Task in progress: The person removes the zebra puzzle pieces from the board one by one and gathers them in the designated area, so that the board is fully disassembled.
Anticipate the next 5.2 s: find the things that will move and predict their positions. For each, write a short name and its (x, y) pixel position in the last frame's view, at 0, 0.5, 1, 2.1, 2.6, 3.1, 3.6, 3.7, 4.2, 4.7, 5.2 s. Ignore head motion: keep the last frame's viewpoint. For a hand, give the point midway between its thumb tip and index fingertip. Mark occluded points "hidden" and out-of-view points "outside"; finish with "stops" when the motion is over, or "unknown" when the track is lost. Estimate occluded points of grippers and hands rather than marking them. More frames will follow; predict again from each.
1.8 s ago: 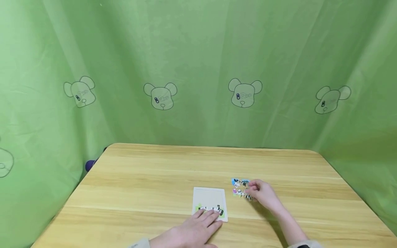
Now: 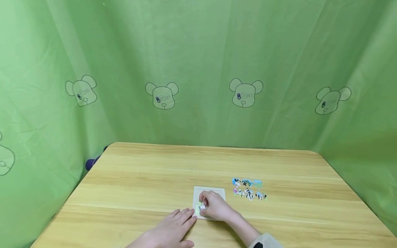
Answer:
green corner puzzle piece with black hoof: (199, 209) (200, 209) (207, 205) (241, 205) stops
right hand: (210, 207) (211, 203) (218, 199) (250, 200) (250, 201) (249, 201) (239, 197) (235, 198) (220, 208) (221, 211) (223, 207)

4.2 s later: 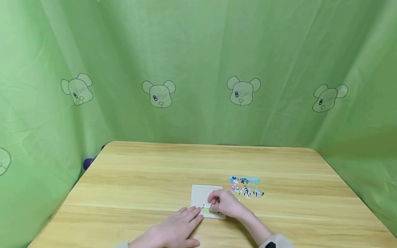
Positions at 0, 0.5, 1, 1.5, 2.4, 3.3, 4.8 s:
green edge puzzle piece with zebra belly: (207, 209) (207, 209) (209, 208) (222, 199) (252, 204) stops
right hand: (218, 206) (219, 209) (221, 205) (236, 197) (260, 200) (259, 197) (225, 207)

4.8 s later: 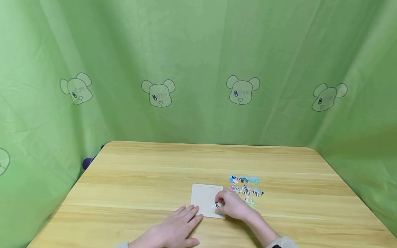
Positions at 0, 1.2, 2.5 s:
green corner puzzle piece with striped zebra leg: (217, 207) (250, 198) (263, 203)
right hand: (224, 207) (258, 194) (273, 200)

